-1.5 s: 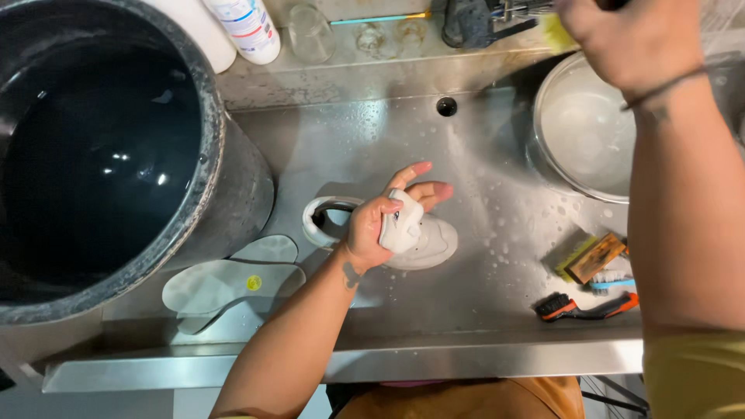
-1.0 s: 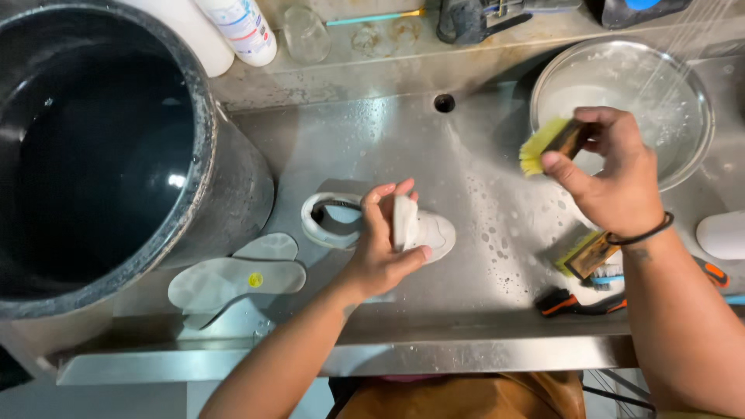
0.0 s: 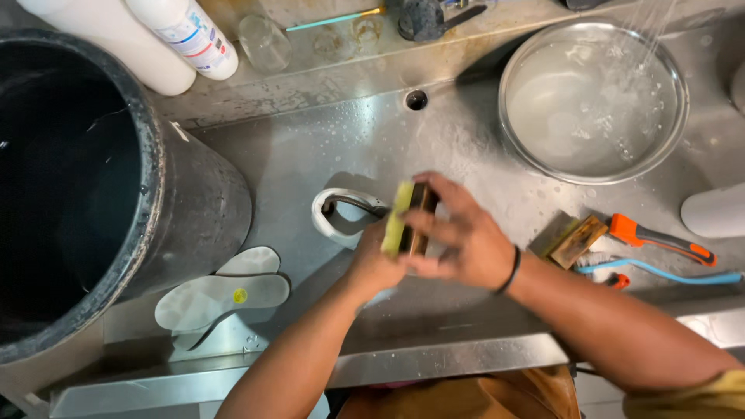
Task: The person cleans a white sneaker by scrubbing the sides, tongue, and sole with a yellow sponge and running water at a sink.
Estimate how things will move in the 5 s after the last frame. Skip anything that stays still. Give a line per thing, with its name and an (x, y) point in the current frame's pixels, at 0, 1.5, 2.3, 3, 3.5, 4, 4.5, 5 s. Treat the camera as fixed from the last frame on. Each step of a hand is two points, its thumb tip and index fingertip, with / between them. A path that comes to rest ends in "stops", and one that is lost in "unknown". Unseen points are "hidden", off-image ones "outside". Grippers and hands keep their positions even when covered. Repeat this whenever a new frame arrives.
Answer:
white sneaker: (363, 221) (393, 229) (402, 228) (382, 224) (393, 223) (390, 229) (391, 227) (379, 230)
yellow scrub brush with dark wooden back: (411, 219) (489, 127) (424, 184) (414, 198) (460, 167) (562, 116) (433, 173) (418, 203)
left hand: (417, 235)/(412, 213) (379, 197)/(407, 180) (435, 230)/(407, 175) (408, 224)/(411, 221) (408, 226)/(410, 209) (412, 229)/(406, 194) (412, 227)/(406, 206) (414, 226)/(411, 210)
right hand: (404, 239)/(407, 198) (469, 144)/(487, 111) (424, 181)/(428, 161) (405, 213)/(409, 184) (445, 180)/(451, 162) (531, 136)/(571, 98) (422, 201)/(431, 164) (416, 217)/(418, 178)

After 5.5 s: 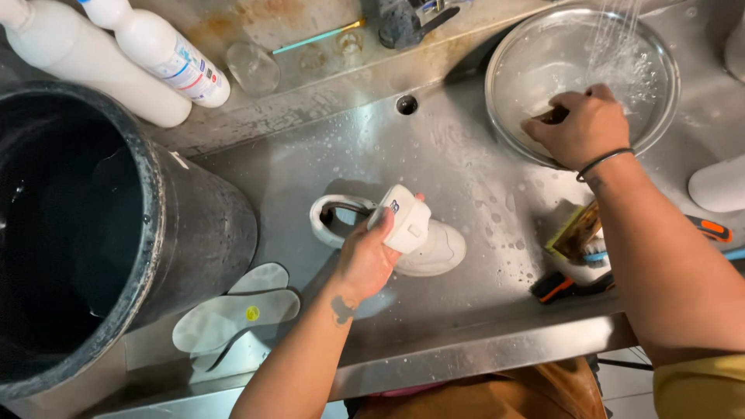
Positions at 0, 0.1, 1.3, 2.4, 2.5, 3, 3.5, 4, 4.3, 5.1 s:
white sneaker: (396, 235) (396, 235) (398, 235) (401, 233) (399, 239) (386, 229) (398, 232) (385, 217) (388, 222) (380, 235)
yellow scrub brush with dark wooden back: (552, 116) (522, 106) (428, 175) (440, 169) (465, 145) (420, 208) (456, 159) (415, 201) (424, 206) (515, 134)
left hand: (389, 213)/(412, 200) (383, 209)/(411, 197) (412, 240)/(417, 218) (412, 239)/(411, 209) (413, 238)/(410, 202) (381, 209)/(412, 203) (379, 208)/(406, 200) (374, 201)/(405, 198) (373, 197)/(404, 192) (373, 227)/(353, 221)
right hand: (523, 126)/(552, 101) (490, 133)/(523, 92) (408, 204)/(415, 167) (418, 196)/(426, 165) (448, 166)/(465, 130) (413, 243)/(417, 190) (426, 201)/(433, 169) (404, 228)/(406, 195) (413, 231)/(412, 197) (490, 154)/(526, 105)

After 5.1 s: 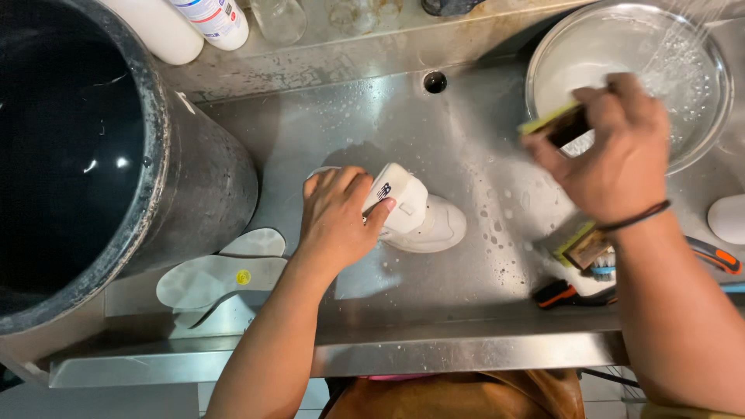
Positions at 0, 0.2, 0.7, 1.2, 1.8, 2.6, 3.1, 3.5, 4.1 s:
white sneaker: (393, 212) (391, 210) (391, 217) (376, 226) (377, 211) (382, 216) (383, 232) (373, 232) (365, 221)
yellow scrub brush with dark wooden back: (559, 125) (427, 222) (471, 185) (523, 134) (441, 167) (529, 119) (489, 187) (490, 183) (411, 182)
left hand: (388, 202)/(367, 192) (381, 199)/(367, 193) (378, 205)/(360, 197) (335, 238)/(342, 212) (343, 227)/(346, 231) (356, 230)/(355, 229) (354, 214)/(345, 223) (349, 213)/(345, 225) (344, 198)/(348, 202)
right hand: (526, 142)/(579, 94) (429, 235)/(440, 175) (463, 205)/(478, 148) (499, 165)/(531, 115) (421, 194)/(440, 153) (506, 147)/(555, 87) (488, 187)/(491, 152) (524, 174)/(484, 139) (398, 215)/(407, 165)

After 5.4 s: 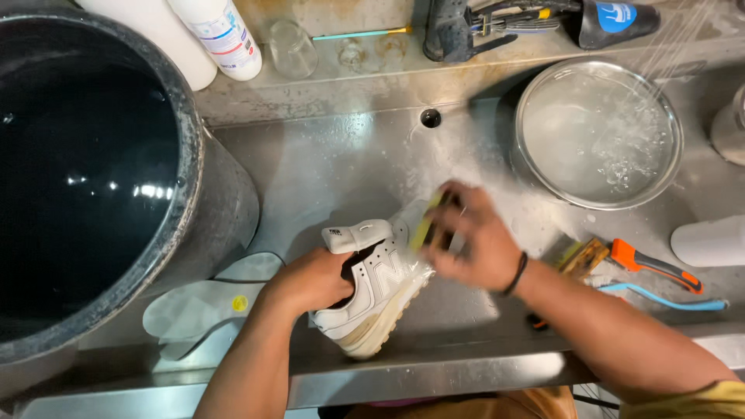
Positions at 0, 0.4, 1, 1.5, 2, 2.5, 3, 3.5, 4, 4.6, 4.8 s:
white sneaker: (378, 282) (380, 282) (380, 278) (399, 270) (392, 275) (413, 272) (421, 253) (418, 264) (429, 262) (427, 261) (423, 250)
yellow scrub brush with dark wooden back: (438, 221) (422, 261) (429, 260) (461, 186) (425, 251) (592, 143) (478, 168) (417, 252) (462, 188) (477, 183) (414, 274)
left hand: (358, 275)/(357, 255) (361, 270)/(359, 261) (373, 273)/(362, 261) (384, 274)/(373, 263) (384, 276)/(375, 265) (393, 268)/(410, 249) (401, 250)/(400, 245) (398, 252)/(402, 252) (403, 250)/(406, 247) (402, 243)/(411, 263) (400, 245)/(407, 264)
right hand: (421, 257)/(425, 220) (421, 264)/(423, 231) (420, 279)/(432, 243) (436, 214)/(454, 190) (412, 272)/(423, 240) (560, 143)/(610, 124) (442, 197)/(455, 172) (408, 261)/(413, 230) (432, 215)/(443, 189) (458, 196)/(476, 175) (410, 286)/(419, 254)

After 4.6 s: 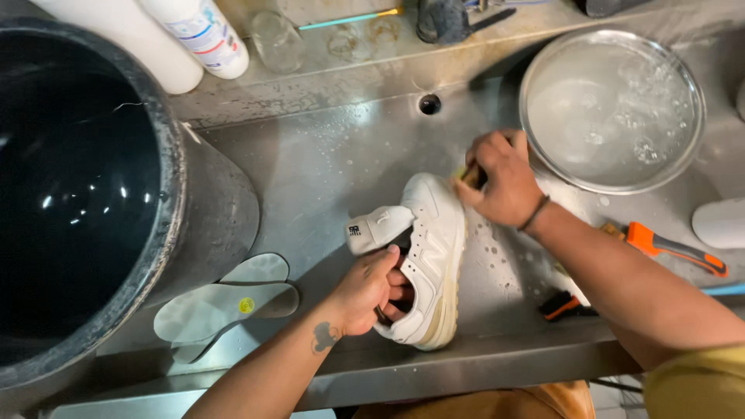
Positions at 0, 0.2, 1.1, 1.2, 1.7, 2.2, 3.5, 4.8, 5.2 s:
white sneaker: (426, 261) (421, 249) (425, 254) (423, 251) (416, 239) (419, 254) (408, 239) (401, 245) (410, 231)
yellow scrub brush with dark wooden back: (471, 176) (412, 277) (558, 128) (499, 174) (415, 271) (450, 200) (448, 159) (412, 203) (445, 141)
left hand: (398, 244)/(409, 263) (397, 245)/(406, 265) (394, 240)/(411, 249) (395, 232)/(405, 245) (396, 237)/(401, 245) (405, 233)/(409, 238) (375, 225)/(383, 219) (374, 222)/(383, 218) (381, 220)/(386, 214)
right hand: (452, 192)/(470, 167) (409, 291)/(416, 255) (528, 131)/(559, 128) (473, 188)/(494, 168) (408, 277)/(418, 246) (427, 228)/(442, 203) (422, 185)/(436, 163) (409, 222)/(422, 199) (425, 168)/(448, 154)

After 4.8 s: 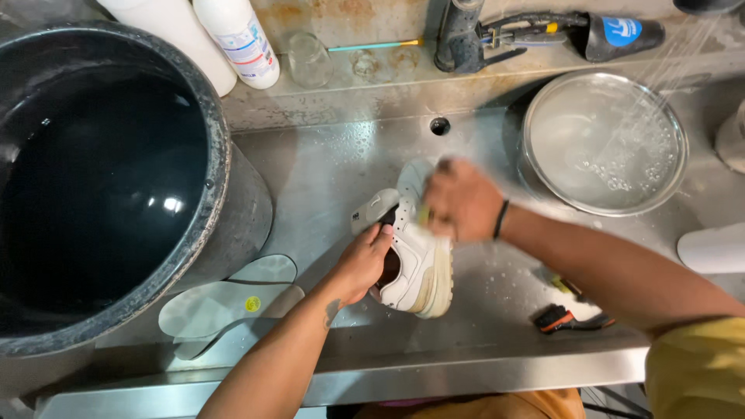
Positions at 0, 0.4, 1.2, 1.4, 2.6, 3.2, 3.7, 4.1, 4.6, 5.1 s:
white sneaker: (416, 247) (424, 235) (450, 277) (445, 282) (430, 284) (436, 267) (435, 273) stops
yellow scrub brush with dark wooden back: (428, 209) (462, 158) (599, 177) (588, 169) (442, 268) (484, 196) (434, 298) (447, 251) (449, 225) (461, 204)
left hand: (395, 222)/(400, 222) (401, 221)/(401, 219) (404, 252)/(395, 258) (406, 219)/(444, 192) (431, 308)/(395, 275) (426, 316)/(383, 282) (423, 332)/(388, 296) (422, 328)/(384, 282) (424, 332)/(388, 282) (425, 331)/(388, 275)
right hand: (424, 227)/(437, 207) (442, 180)/(463, 170) (578, 171)/(609, 170) (569, 173)/(600, 162) (442, 274)/(460, 247) (457, 219)/(475, 207) (426, 306)/(440, 276) (432, 273)/(452, 247) (434, 255)/(448, 232) (447, 222)/(468, 204)

